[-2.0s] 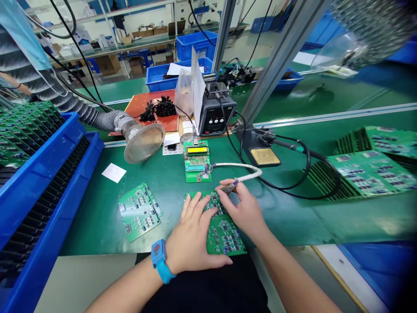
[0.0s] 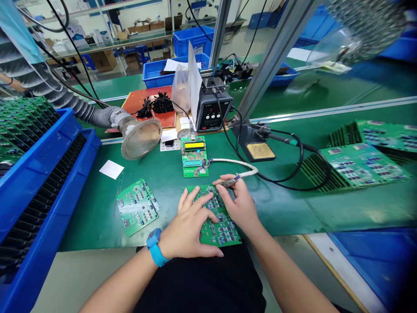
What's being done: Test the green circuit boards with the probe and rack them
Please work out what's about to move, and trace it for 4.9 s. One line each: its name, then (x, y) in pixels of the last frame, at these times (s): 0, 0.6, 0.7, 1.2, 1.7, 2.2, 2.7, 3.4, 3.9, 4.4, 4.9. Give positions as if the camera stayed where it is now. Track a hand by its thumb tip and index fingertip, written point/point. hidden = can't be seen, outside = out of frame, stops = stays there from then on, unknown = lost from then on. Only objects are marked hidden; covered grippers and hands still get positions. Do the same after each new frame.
test probe with white cable: (229, 183) (248, 194) (247, 206) (241, 210) (242, 211) (243, 210) (243, 211) (244, 211) (254, 209) (237, 181) (233, 183)
green circuit board: (214, 217) (214, 217) (214, 217) (214, 217) (214, 217) (214, 217) (214, 217) (214, 217) (211, 216) (138, 206) (136, 209)
left hand: (221, 259)/(214, 224) (219, 256)/(218, 224) (219, 257)/(217, 224) (219, 257)/(217, 224) (219, 257)/(218, 214) (219, 259)/(212, 193) (223, 263)/(208, 191) (222, 257)/(209, 190) (222, 260)/(210, 189) (142, 229)/(135, 187) (224, 246)/(223, 218)
right hand: (219, 185)/(220, 178) (231, 196)/(232, 187) (234, 205)/(234, 196) (229, 213)/(228, 205) (231, 212)/(230, 205) (231, 211)/(228, 206) (232, 211)/(228, 205) (232, 212)/(229, 205) (240, 208)/(239, 199) (225, 183)/(226, 175) (223, 184)/(223, 177)

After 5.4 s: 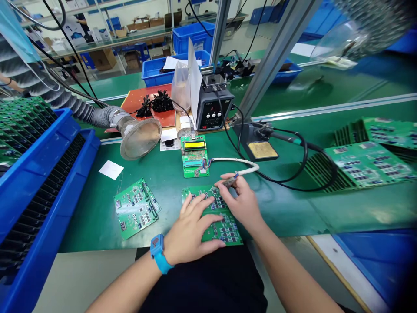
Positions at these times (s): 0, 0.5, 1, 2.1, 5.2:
test probe with white cable: (229, 182) (231, 182) (231, 182) (232, 182) (248, 211)
left hand: (224, 246)/(223, 219) (225, 247)/(224, 239) (225, 251)/(218, 204) (228, 255)/(218, 199) (226, 257)/(213, 194)
right hand: (219, 184)/(220, 178) (222, 185)/(222, 179) (221, 185)/(222, 178) (222, 185)/(222, 179) (233, 213)/(234, 207)

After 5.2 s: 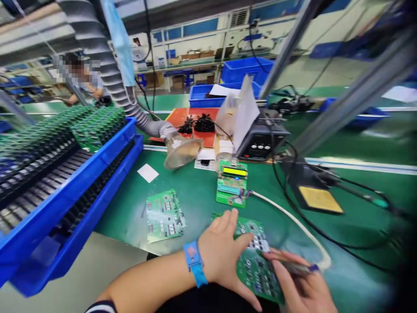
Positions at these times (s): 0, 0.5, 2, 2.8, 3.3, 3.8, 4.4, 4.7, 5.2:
test probe with white cable: (298, 269) (300, 268) (272, 222) (268, 222) (270, 223) (270, 223) (270, 223) (271, 223) (298, 243)
left hand: (262, 312)/(253, 231) outside/(255, 235) (258, 301)/(259, 268) (260, 302)/(259, 268) (259, 298)/(258, 287) (254, 299)/(247, 273) (254, 299)/(249, 272) (253, 297)/(250, 271) (258, 306)/(256, 268)
right hand: (277, 262)/(277, 255) (280, 261)/(282, 251) (260, 222)/(258, 212) (256, 221)/(256, 216) (258, 223)/(258, 215) (258, 223)/(258, 215) (258, 223)/(258, 215) (258, 223)/(258, 215) (277, 239)/(277, 229)

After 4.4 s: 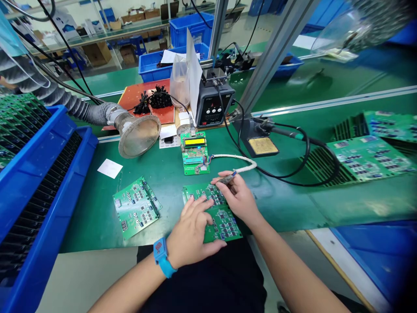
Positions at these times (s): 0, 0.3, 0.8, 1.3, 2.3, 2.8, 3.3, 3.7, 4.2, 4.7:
test probe with white cable: (227, 179) (227, 179) (247, 188) (242, 207) (246, 210) (245, 209) (245, 208) (245, 208) (245, 208) (249, 192)
green circuit board: (212, 213) (212, 213) (212, 213) (212, 213) (212, 213) (212, 213) (212, 213) (212, 213) (212, 213) (189, 207)
left hand: (223, 245)/(215, 227) (222, 244)/(216, 225) (226, 249)/(221, 220) (224, 248)/(221, 221) (225, 249)/(220, 204) (224, 257)/(214, 196) (226, 258)/(213, 196) (226, 257)/(213, 197) (226, 255)/(213, 197) (197, 248)/(190, 193)
right hand: (218, 183)/(218, 176) (218, 183)/(218, 176) (232, 192)/(232, 183) (231, 209)/(229, 201) (232, 210)/(232, 206) (233, 210)/(232, 205) (233, 211)/(232, 205) (233, 210)/(232, 204) (233, 209)/(232, 204) (235, 192)/(236, 184)

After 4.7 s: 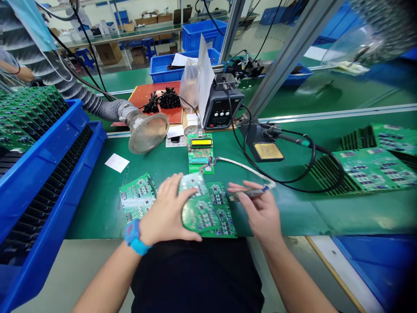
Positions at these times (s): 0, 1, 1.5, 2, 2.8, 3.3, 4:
test probe with white cable: (254, 193) (234, 182) (234, 182) (234, 183) (234, 183) (235, 184) (247, 211)
green circuit board: (194, 203) (141, 203) stops
left hand: (200, 243)/(195, 191) (216, 219)/(218, 202) (209, 216)/(216, 200) (209, 218)/(217, 209) (222, 243)/(220, 232) stops
right hand: (239, 192)/(241, 185) (221, 183)/(224, 179) (223, 184)/(225, 179) (223, 184)/(225, 179) (223, 184)/(225, 179) (223, 184)/(226, 179) (232, 211)/(232, 202)

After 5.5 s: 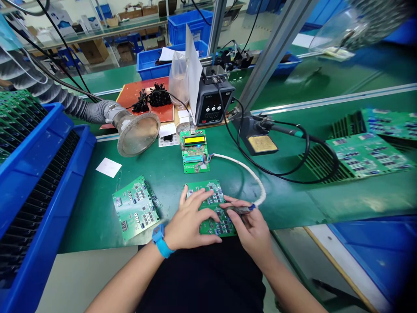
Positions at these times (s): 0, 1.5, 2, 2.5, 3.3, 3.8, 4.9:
test probe with white cable: (242, 210) (243, 209) (246, 207) (231, 179) (225, 178) stops
green circuit board: (210, 209) (210, 209) (210, 209) (138, 208) stops
left hand: (221, 242)/(217, 221) (219, 251)/(207, 186) (218, 250)/(208, 185) (147, 233)/(138, 186) (221, 226)/(212, 197) (225, 231)/(211, 198) (221, 239)/(218, 223)
right hand: (229, 210)/(229, 206) (229, 210)/(230, 206) (231, 205)/(232, 201) (219, 180)/(222, 174) (214, 180)/(216, 177) stops

